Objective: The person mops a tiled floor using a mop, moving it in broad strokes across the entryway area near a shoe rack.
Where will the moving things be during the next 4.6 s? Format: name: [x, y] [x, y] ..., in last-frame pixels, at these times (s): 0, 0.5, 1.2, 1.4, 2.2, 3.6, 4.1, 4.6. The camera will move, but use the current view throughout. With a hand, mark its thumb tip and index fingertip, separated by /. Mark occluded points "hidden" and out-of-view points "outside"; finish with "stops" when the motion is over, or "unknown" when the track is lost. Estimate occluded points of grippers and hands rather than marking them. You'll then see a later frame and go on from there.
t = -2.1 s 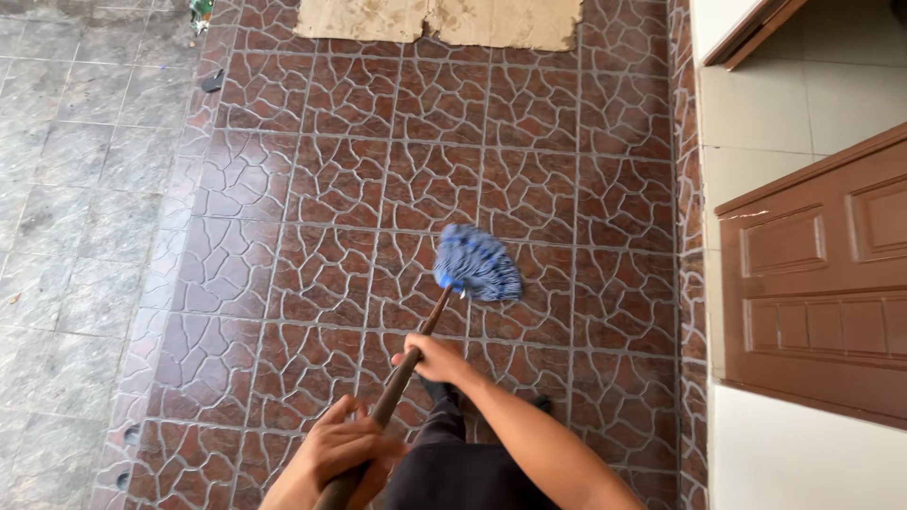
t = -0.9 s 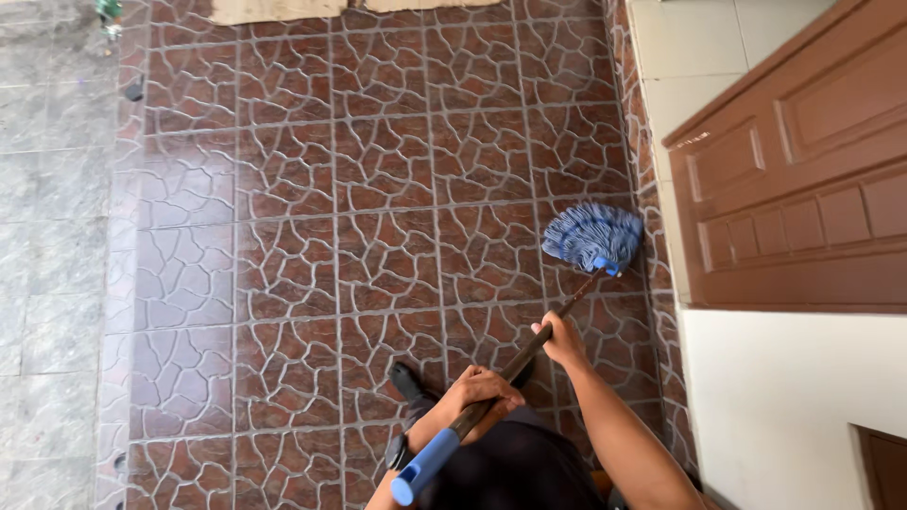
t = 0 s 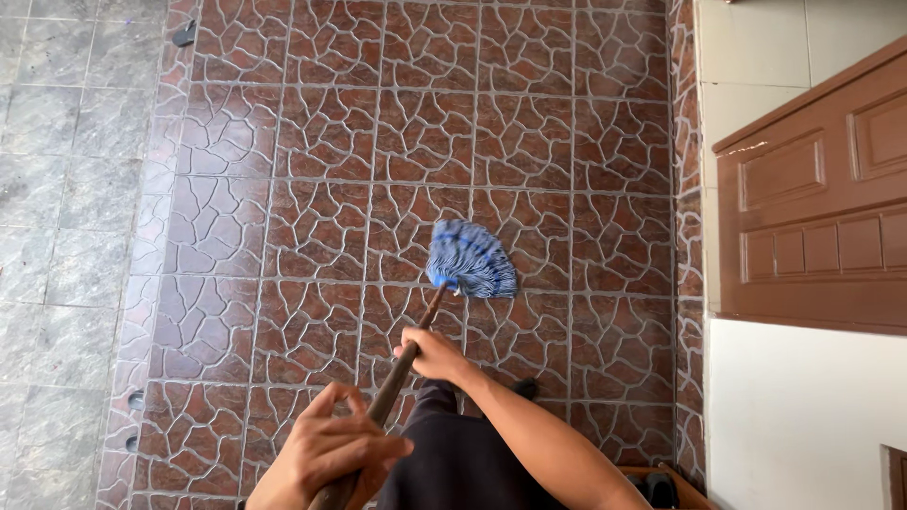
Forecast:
blue string mop with wooden handle: [466, 265] [573, 291] [639, 311] [581, 321] [481, 351] [606, 364] [576, 371] [713, 432]
left hand: [391, 455]/[398, 451] [547, 489]/[556, 497] [512, 466]/[521, 461] [424, 466]/[436, 463] outside/[371, 507] [456, 317]/[481, 314] [479, 359]/[493, 361] [589, 499]/outside
right hand: [393, 350]/[412, 352] [515, 361]/[526, 363] [540, 362]/[551, 369] [479, 359]/[492, 366] [418, 394]/[423, 391] [479, 307]/[478, 317] [487, 336]/[483, 350] [609, 415]/[605, 425]

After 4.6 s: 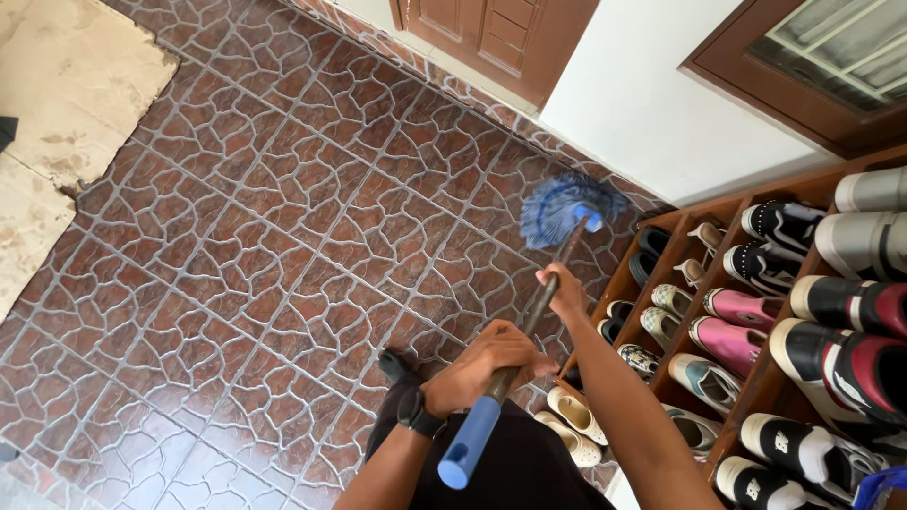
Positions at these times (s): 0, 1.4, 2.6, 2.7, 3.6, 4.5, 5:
blue string mop with wooden handle: [570, 213] [523, 294] [477, 201] [456, 203] [531, 146] [371, 46] [309, 19]
left hand: [532, 379]/[549, 370] [416, 351]/[431, 355] [298, 271]/[305, 273] [272, 258]/[279, 260] [416, 242]/[432, 226] [188, 93]/[203, 73] [154, 101]/[156, 78]
right hand: [537, 272]/[546, 278] [457, 314]/[464, 322] [396, 254]/[405, 263] [382, 249]/[391, 261] [478, 217]/[491, 216] [341, 123]/[352, 124] [278, 130]/[293, 137]

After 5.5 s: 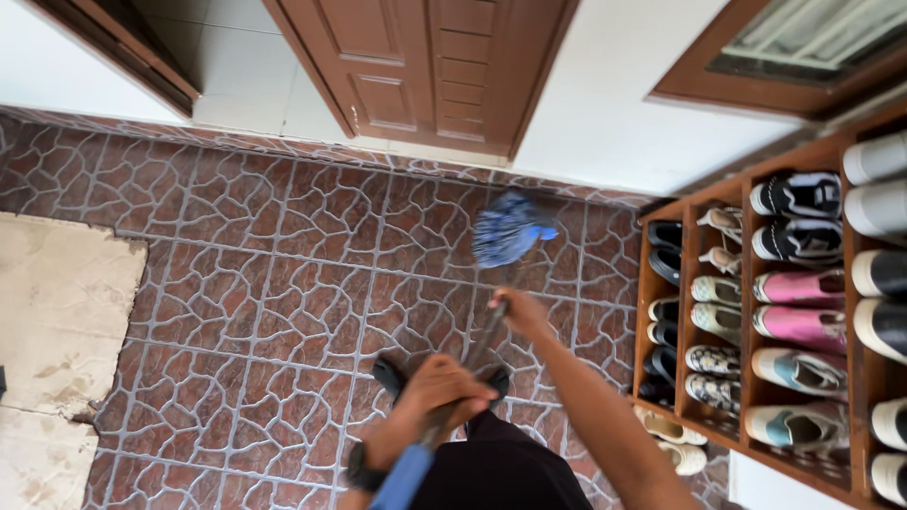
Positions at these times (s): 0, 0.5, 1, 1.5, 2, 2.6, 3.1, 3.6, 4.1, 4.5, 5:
blue string mop with wooden handle: [510, 231] [590, 262] [453, 277] [325, 305] [454, 343] [578, 390] [459, 411] [304, 404] [409, 446] [539, 448] [553, 484]
left hand: [488, 405]/[489, 397] [491, 435]/[501, 427] [293, 435]/[305, 427] outside outside outside outside outside outside outside outside
right hand: [493, 303]/[491, 298] [522, 338]/[533, 331] [395, 315]/[406, 300] [283, 380]/[300, 376] [434, 392]/[443, 386] [519, 434]/[534, 431] [403, 413]/[412, 409] [258, 461]/[281, 453] [378, 484]/[392, 481] [497, 471]/[502, 469] [471, 490]/[485, 487]

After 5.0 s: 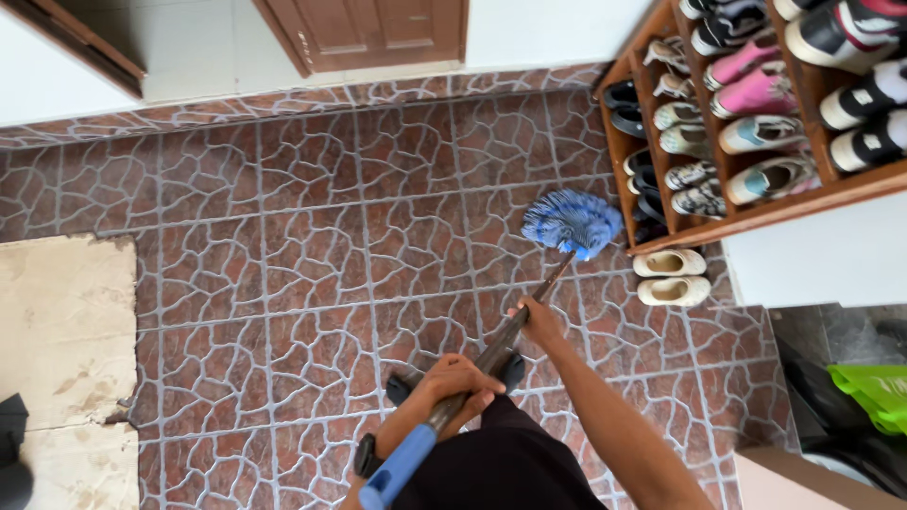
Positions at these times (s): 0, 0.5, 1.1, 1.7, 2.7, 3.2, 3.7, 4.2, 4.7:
blue string mop with wooden handle: [572, 228] [447, 261] [383, 318] [560, 303] [436, 341] [380, 396] [557, 406] [599, 424] [443, 473]
left hand: [490, 398]/[498, 393] [320, 453]/[331, 447] outside [553, 505]/[559, 497] outside outside outside outside outside
right hand: [506, 309]/[517, 303] [390, 324]/[395, 320] [354, 414]/[370, 409] [522, 360]/[529, 356] [331, 390]/[346, 388] [332, 481]/[351, 476] [523, 448]/[523, 434] [517, 464]/[526, 463] [369, 498]/[380, 491]

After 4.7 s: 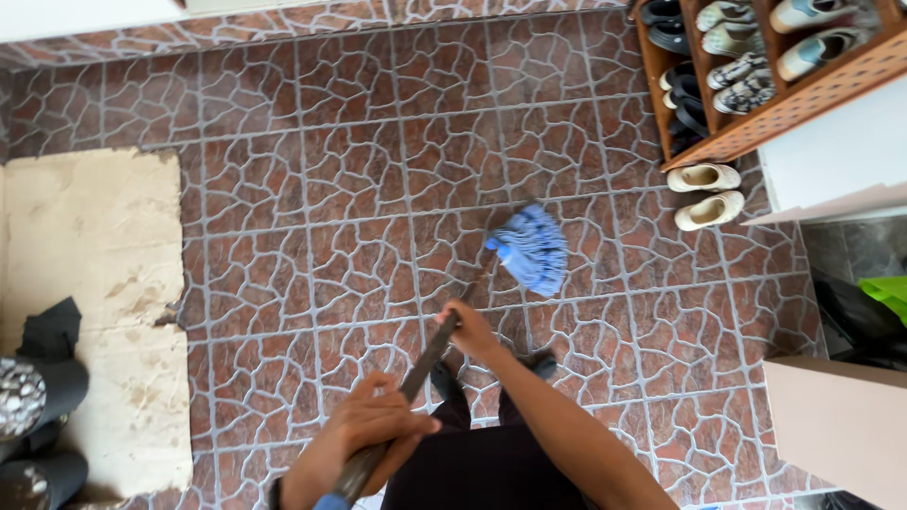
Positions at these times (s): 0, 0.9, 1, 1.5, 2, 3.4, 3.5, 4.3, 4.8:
blue string mop with wooden handle: [527, 249] [573, 300] [611, 299] [709, 300] [617, 349] [762, 311] [794, 320] [754, 263] [699, 172]
left hand: [419, 434]/[434, 430] outside outside [673, 507]/[682, 501] outside [699, 466]/[711, 467] [723, 469]/[734, 462] [663, 284]/[679, 285] [592, 230]/[604, 230]
right hand: [437, 320]/[447, 318] [517, 378]/[522, 371] [557, 370]/[553, 366] [611, 372]/[620, 373] [500, 399]/[513, 399] [660, 366]/[662, 358] [677, 370]/[682, 366] [610, 267]/[616, 266] [549, 231]/[560, 235]

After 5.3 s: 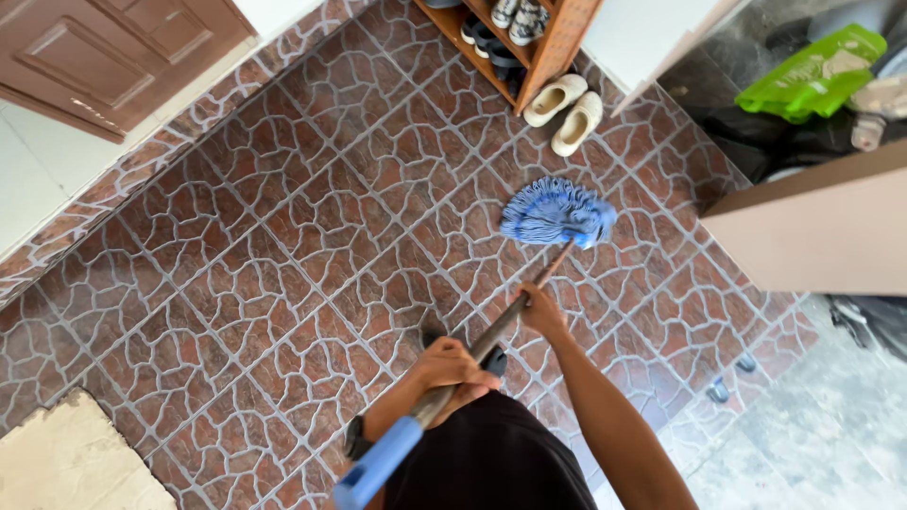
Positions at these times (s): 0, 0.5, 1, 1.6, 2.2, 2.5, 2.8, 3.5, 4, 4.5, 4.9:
blue string mop with wooden handle: [560, 217] [573, 255] [433, 188] [394, 213] [504, 312] [463, 331] [381, 269] [309, 247] [446, 324] [410, 377] [285, 313]
left hand: [490, 392]/[494, 388] [429, 350]/[440, 350] [252, 296]/[258, 286] [192, 382]/[206, 367] [346, 438]/[354, 436] [253, 401]/[261, 398] [143, 347]/[150, 346] [59, 426]/[61, 423] [276, 497]/[281, 494] [175, 471]/[183, 469] outside
right hand: [512, 300]/[514, 293] [494, 307]/[501, 305] [387, 240]/[393, 236] [356, 295]/[357, 289] [460, 364]/[472, 354] [405, 339]/[415, 334] [351, 285]/[355, 279] [281, 318]/[291, 313] [422, 383]/[428, 372] [368, 379]/[374, 373] [278, 320]/[282, 316]

